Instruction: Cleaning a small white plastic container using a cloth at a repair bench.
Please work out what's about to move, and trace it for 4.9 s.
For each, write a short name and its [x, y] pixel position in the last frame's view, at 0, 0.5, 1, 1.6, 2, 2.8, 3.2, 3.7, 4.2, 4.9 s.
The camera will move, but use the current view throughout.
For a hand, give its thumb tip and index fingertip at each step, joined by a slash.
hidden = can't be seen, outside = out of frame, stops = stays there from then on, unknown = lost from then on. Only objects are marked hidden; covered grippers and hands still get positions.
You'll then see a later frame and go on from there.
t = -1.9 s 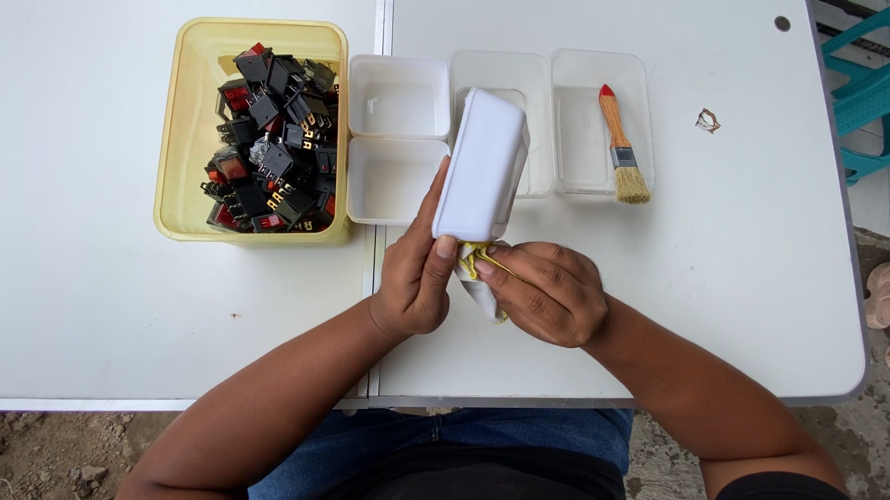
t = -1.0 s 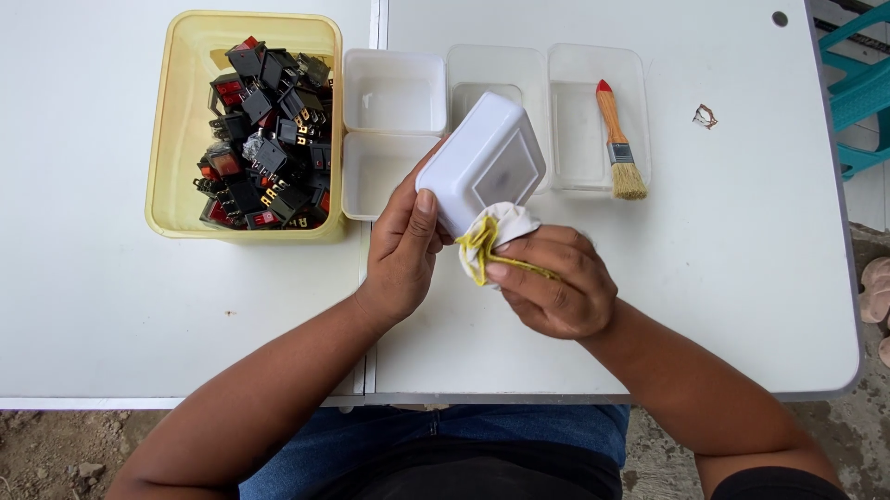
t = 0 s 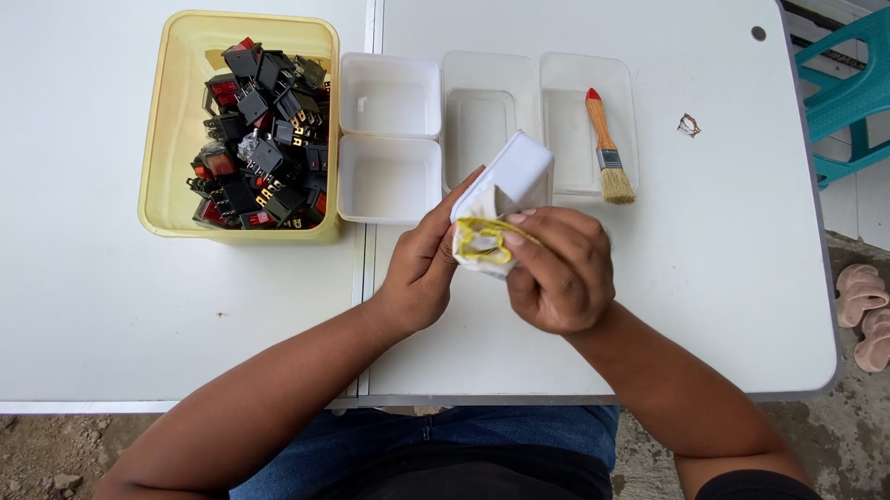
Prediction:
small white plastic container: [506, 181] [499, 195] [505, 183] [507, 194] [516, 184] [486, 159] [530, 112] [390, 160] [390, 172] [392, 177]
white cloth with yellow trim: [485, 236] [540, 163] [500, 226] [553, 139] [625, 152] [590, 130] [616, 118] [472, 153] [457, 179] [456, 177]
left hand: [458, 229]/[475, 175] [468, 238]/[477, 178] [470, 242]/[482, 175] [466, 243]/[481, 186] [492, 243]/[516, 215] [495, 233]/[526, 217] [528, 305]/[534, 306] [530, 334]/[522, 330] [535, 329]/[521, 326] [530, 324]/[514, 326]
right hand: [524, 245]/[508, 232] [551, 201]/[559, 161] [529, 249]/[512, 241] [570, 177]/[564, 148] [640, 181]/[597, 153] [553, 174]/[552, 169] [586, 142]/[574, 149] [445, 195]/[450, 201] [441, 223]/[426, 213] [437, 224]/[423, 215]

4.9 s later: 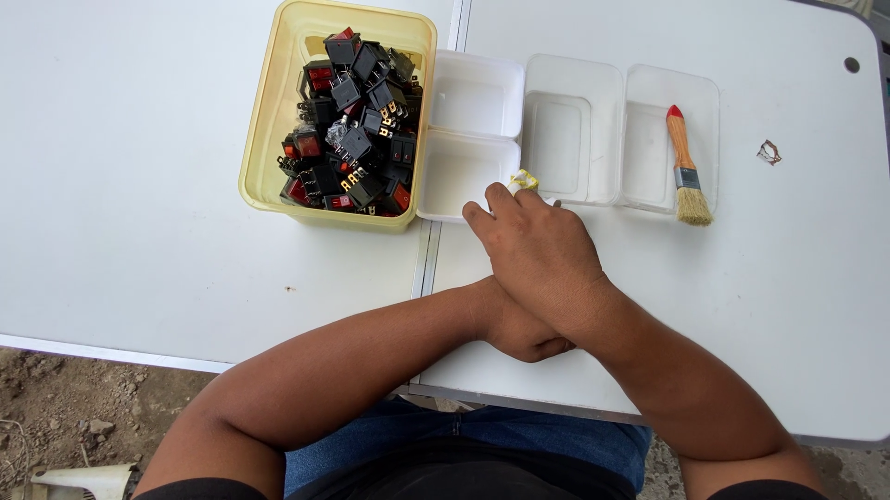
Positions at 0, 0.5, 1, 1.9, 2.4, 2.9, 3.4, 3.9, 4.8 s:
small white plastic container: [476, 94] [476, 94] [476, 94] [483, 95] [499, 48] [690, 150] [558, 245] [520, 223] [573, 245]
white cloth with yellow trim: [523, 182] [528, 180] [615, 158] [548, 154] [551, 132] [639, 242] [515, 290] [557, 318] [616, 209]
left hand: [576, 337]/[558, 336] [582, 342]/[574, 342] [582, 315]/[559, 309] [566, 259]/[556, 265] [579, 274]/[560, 277] [586, 290]/[600, 259] [564, 334]/[580, 200] [546, 314]/[527, 166] [580, 323]/[571, 203]
right hand: [498, 226]/[484, 216] [470, 234]/[481, 209] [598, 101]/[615, 95] [546, 121]/[535, 129] [576, 72]/[544, 96] [688, 230]/[703, 238] [551, 311]/[571, 316] [532, 359]/[535, 299] [554, 288]/[583, 269]

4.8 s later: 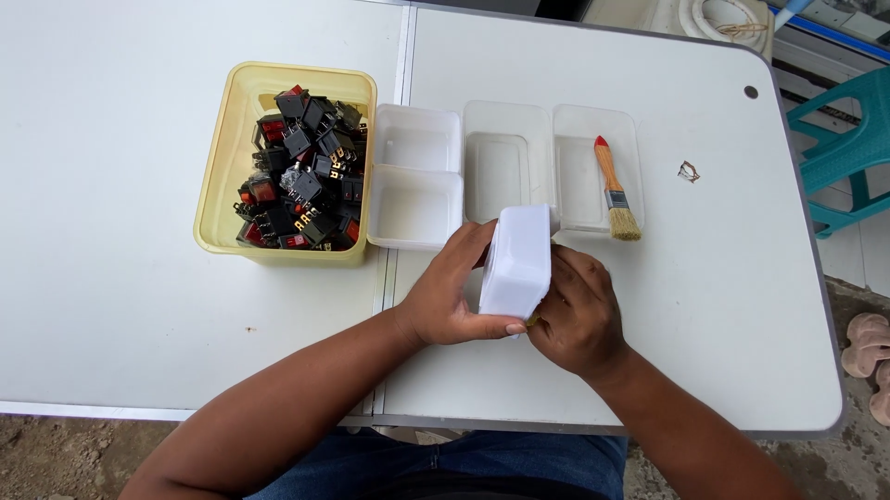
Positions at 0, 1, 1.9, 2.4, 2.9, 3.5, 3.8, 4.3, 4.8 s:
small white plastic container: [517, 261] [535, 290] [494, 251] [491, 252] [517, 275] [509, 268] [504, 265] [509, 265] [541, 282]
white cloth with yellow trim: [553, 225] [535, 238] [561, 309] [558, 279] [560, 277] [535, 303] [539, 268] [535, 301] [721, 255]
left hand: [526, 333]/[510, 222] [537, 356]/[525, 230] [476, 292]/[502, 211] [477, 286]/[510, 225] [511, 305]/[536, 250] [503, 286]/[523, 241] [505, 273]/[520, 237] [510, 287]/[520, 231] [529, 331]/[543, 249]
right hand: [504, 303]/[530, 283] [525, 317]/[529, 290] [593, 313]/[579, 266] [553, 355]/[571, 322] [507, 306]/[514, 303] [504, 321]/[499, 310] [509, 286]/[498, 273] [530, 304]/[515, 294] [777, 265]/[811, 232]

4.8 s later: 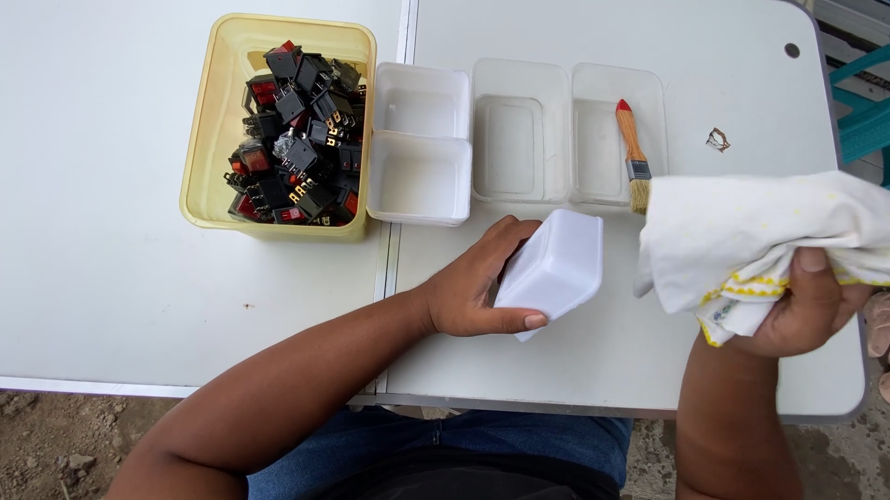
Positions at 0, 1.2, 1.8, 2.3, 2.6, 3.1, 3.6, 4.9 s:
small white plastic container: [552, 269] [545, 266] [510, 289] [510, 276] [548, 255] [523, 269] [532, 268] [517, 227]
white cloth with yellow trim: [751, 243] [612, 270] [582, 270] [576, 258] [610, 237] [557, 240] [566, 235] [562, 227]
left hand: [539, 322]/[556, 234] [559, 328]/[546, 217] [553, 330]/[545, 211] [552, 312]/[526, 208] [553, 303]/[523, 201] [535, 274]/[508, 204] [553, 295]/[549, 282] [530, 259]/[515, 206]
right hand: [814, 255]/[857, 220] [658, 329]/[659, 291] [574, 328]/[579, 326] [569, 293]/[562, 291] [621, 259]/[629, 229] [558, 280]/[545, 242] [571, 259]/[557, 223] [553, 245]/[546, 214]

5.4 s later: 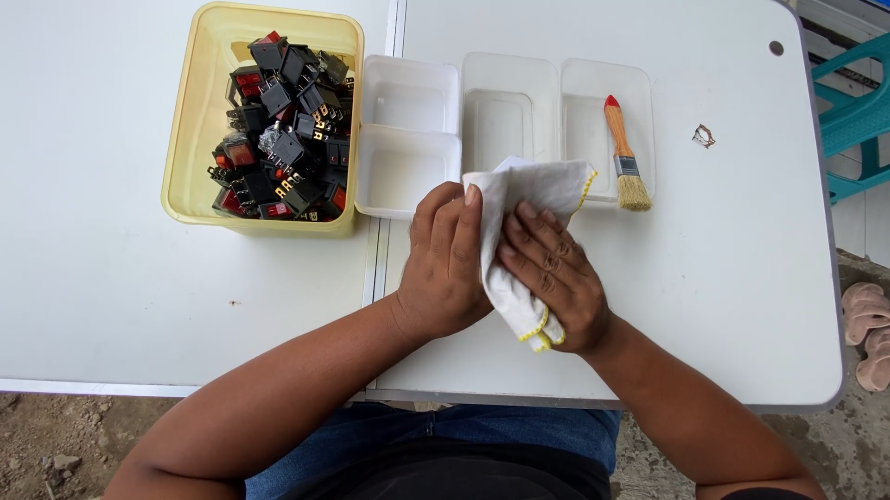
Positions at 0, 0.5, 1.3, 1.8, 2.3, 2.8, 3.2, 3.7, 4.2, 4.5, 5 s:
small white plastic container: [506, 169] [511, 169] [475, 196] [480, 220] [482, 226] [483, 232] [486, 236] [486, 248] [511, 212] [505, 211] [499, 225]
white cloth with yellow trim: [521, 236] [522, 239] [543, 187] [524, 198] [508, 218] [516, 203] [521, 205] [514, 213] [560, 171] [555, 175] [538, 196]
left hand: [498, 240]/[474, 192] [502, 238]/[474, 180] [502, 230]/[396, 149] [509, 239]/[424, 161] [499, 228]/[443, 169] [516, 247]/[455, 166] [509, 246]/[457, 165] [516, 251]/[461, 166] [517, 246]/[470, 164] [520, 246]/[470, 163] [524, 251]/[477, 167]
right hand: [511, 294]/[500, 249] [507, 300]/[492, 254] [530, 254]/[527, 195] [524, 265]/[513, 203] [501, 295]/[488, 226] [512, 261]/[503, 205] [522, 253]/[507, 207] [510, 262]/[495, 218] [558, 218]/[554, 171] [547, 218]/[543, 179] [534, 242]/[522, 201]

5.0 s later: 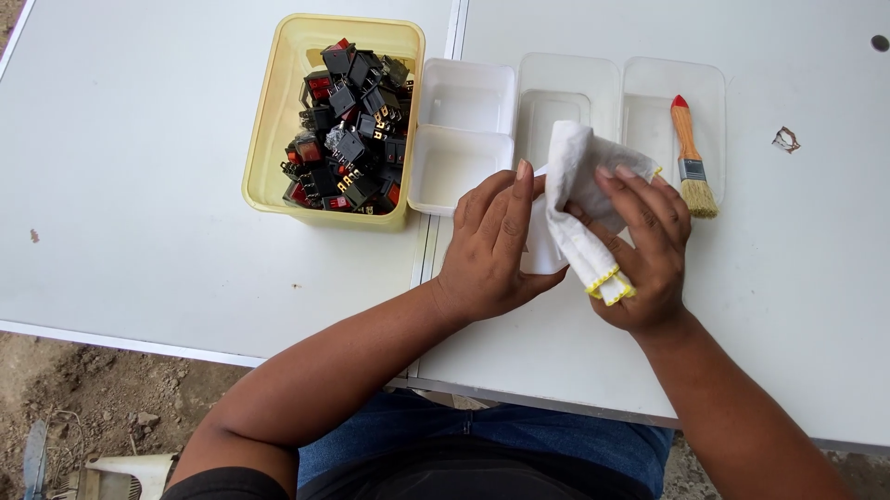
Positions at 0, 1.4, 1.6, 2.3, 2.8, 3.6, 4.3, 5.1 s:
small white plastic container: [545, 229] [554, 179] [519, 222] [546, 176] [508, 225] [517, 210] [555, 221] [553, 249]
white cloth with yellow trim: [587, 201] [526, 251] [552, 210] [524, 253] [551, 213] [570, 183] [817, 211] [632, 232]
left hand: [570, 257]/[525, 171] [555, 243]/[470, 161] [563, 240]/[474, 154] [542, 235]/[475, 154] [546, 223]/[478, 148] [547, 235]/[465, 142] [527, 282]/[492, 152] [530, 291]/[552, 182]
right hand: [580, 248]/[571, 206] [524, 310]/[504, 267] [555, 271]/[547, 213] [536, 310]/[510, 266] [554, 286]/[537, 228] [563, 247]/[558, 192] [835, 275]/outside [628, 326]/[621, 246]

